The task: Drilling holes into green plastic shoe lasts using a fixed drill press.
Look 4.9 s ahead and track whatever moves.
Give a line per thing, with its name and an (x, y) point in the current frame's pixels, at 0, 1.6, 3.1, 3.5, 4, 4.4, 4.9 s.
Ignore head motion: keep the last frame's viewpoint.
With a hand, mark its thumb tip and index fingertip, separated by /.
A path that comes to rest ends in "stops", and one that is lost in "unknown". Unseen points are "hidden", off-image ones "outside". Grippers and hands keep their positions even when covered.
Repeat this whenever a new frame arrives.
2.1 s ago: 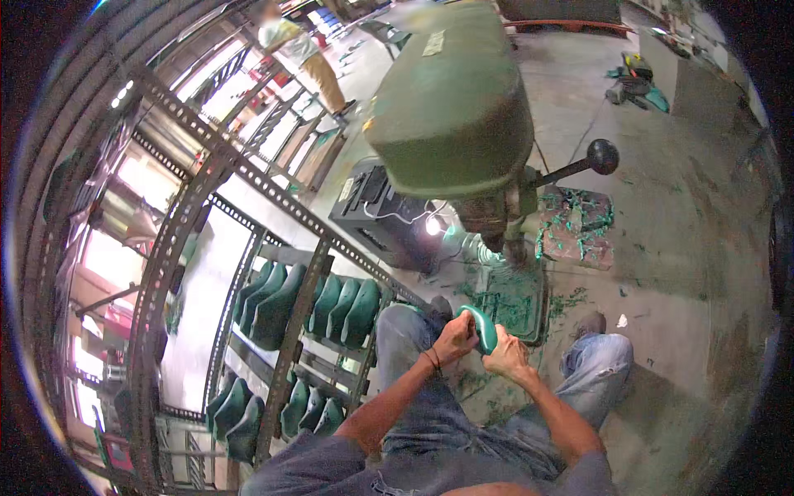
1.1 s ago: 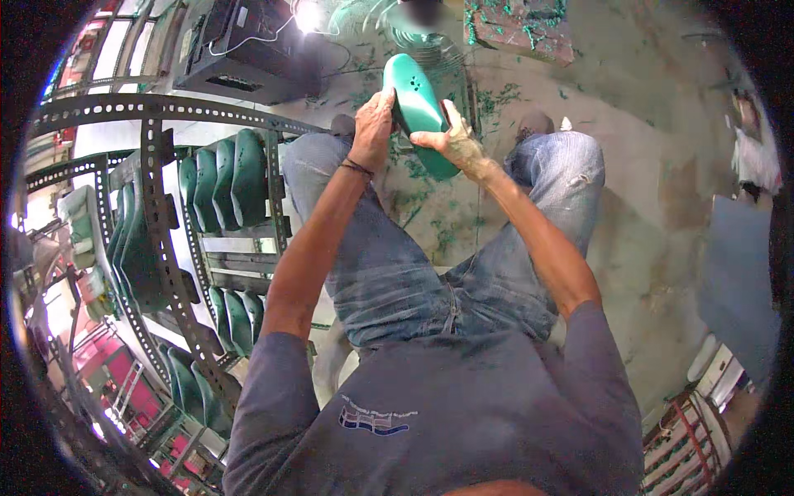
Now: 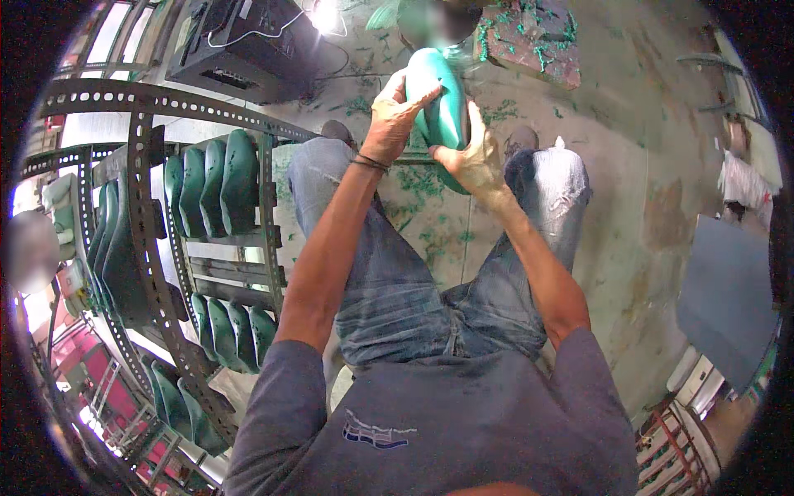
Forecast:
green plastic shoe last: (440, 112) (446, 92) (441, 94) (433, 95) (441, 84) (442, 86) (448, 87)
left hand: (432, 86)/(429, 75) (408, 64)/(442, 63) (440, 93)/(431, 79) (389, 67)/(421, 62) (401, 64)/(433, 63) (401, 65)/(432, 65) (413, 63)/(431, 58)
right hand: (435, 146)/(470, 101) (428, 125)/(443, 87) (433, 119)/(451, 88) (429, 119)/(441, 86) (437, 110)/(443, 83) (439, 106)/(442, 85) (441, 103)/(447, 77)

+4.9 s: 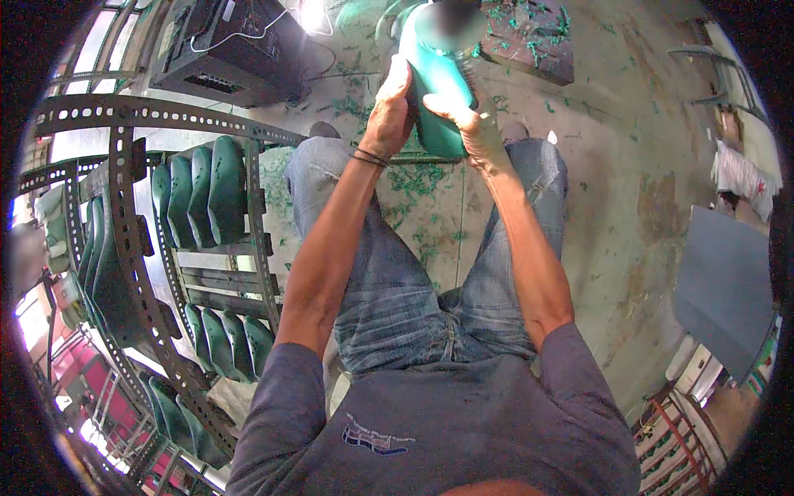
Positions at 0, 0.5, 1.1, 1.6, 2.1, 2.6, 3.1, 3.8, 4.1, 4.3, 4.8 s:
green plastic shoe last: (439, 86) (424, 91) (433, 119) (435, 113) (429, 79) (422, 69) (435, 67) (428, 65) (431, 62) (428, 70) (433, 68)
left hand: (403, 61)/(421, 55) (428, 83)/(418, 67) (432, 87)/(413, 70) (436, 99)/(426, 92) (449, 104)/(420, 66) (456, 98)/(417, 54) (467, 95)/(425, 48) (463, 97)/(421, 44) (462, 97)/(422, 47) (455, 99)/(417, 53) (465, 97)/(411, 48)
right hand: (433, 102)/(438, 75) (422, 126)/(457, 84) (415, 158)/(464, 111) (430, 153)/(453, 111) (429, 122)/(453, 79) (436, 109)/(445, 95) (459, 104)/(453, 93) (435, 105)/(454, 71) (434, 110)/(436, 81) (431, 110)/(431, 88) (429, 103)/(445, 72)

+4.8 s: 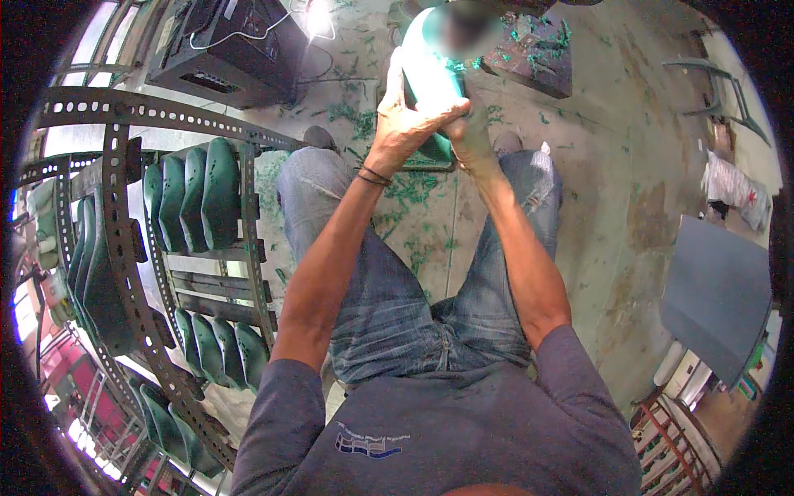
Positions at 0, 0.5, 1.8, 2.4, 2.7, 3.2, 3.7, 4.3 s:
green plastic shoe last: (434, 78) (433, 78) (431, 106) (430, 84) (428, 80) (432, 78) (428, 86) (437, 103)
left hand: (466, 109)/(414, 57) (469, 108)/(417, 54) (402, 82)/(408, 82) (468, 120)/(433, 69) (465, 114)/(431, 64) (465, 116)/(429, 63) (452, 113)/(417, 75) (419, 91)/(415, 78)
right hand: (428, 112)/(444, 82) (431, 119)/(440, 95) (423, 132)/(444, 99) (434, 122)/(444, 101) (432, 118)/(449, 93) (440, 112)/(467, 79) (427, 126)/(462, 89) (428, 127)/(435, 105)

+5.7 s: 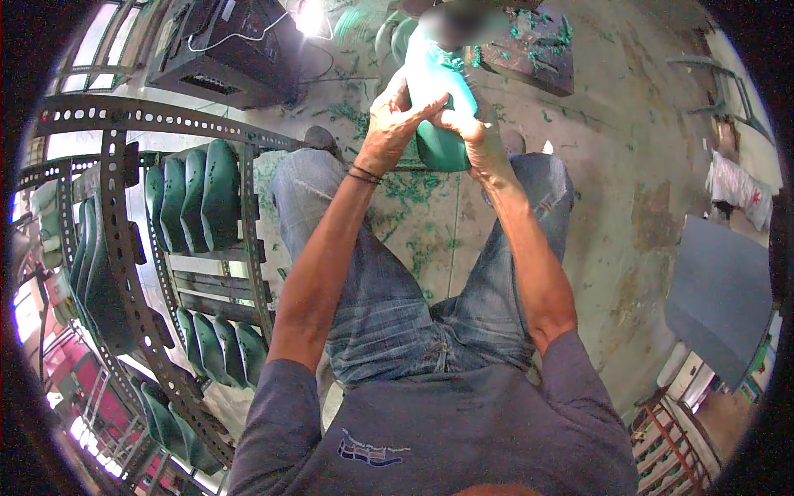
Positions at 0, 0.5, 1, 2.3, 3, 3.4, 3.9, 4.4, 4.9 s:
green plastic shoe last: (442, 94) (441, 92) (436, 91) (421, 138) (399, 117) (387, 126) (385, 122) (392, 117) (405, 120)
left hand: (446, 106)/(437, 81) (443, 104)/(434, 70) (442, 114)/(429, 84) (377, 83)/(384, 94) (340, 95)/(357, 97) (317, 83)/(341, 83) (309, 81)/(354, 71) (287, 85)/(337, 66) (327, 81)/(346, 79)
right hand: (438, 125)/(431, 110) (436, 121)/(432, 112) (434, 121)/(442, 100) (464, 166)/(439, 135) (455, 141)/(437, 120) (429, 168)/(448, 121) (422, 170)/(435, 122) (442, 149)/(442, 129) (459, 138)/(431, 161)

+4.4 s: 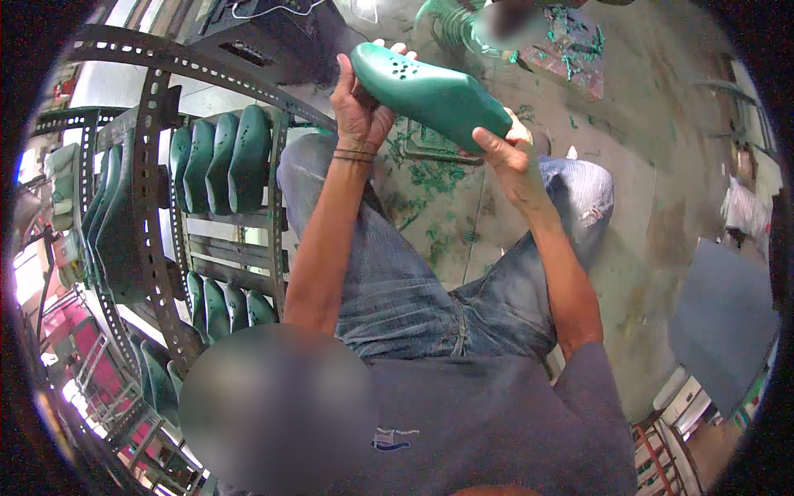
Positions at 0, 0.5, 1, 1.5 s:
green plastic shoe last: (433, 97) (442, 103) (373, 129) (131, 362)
left hand: (334, 55)/(383, 44) (371, 57)/(390, 58) (384, 140)/(369, 138) (243, 429)/(123, 398)
right hand: (479, 131)/(479, 114) (492, 128)/(463, 147) (418, 182)/(421, 141) (449, 196)/(433, 185)

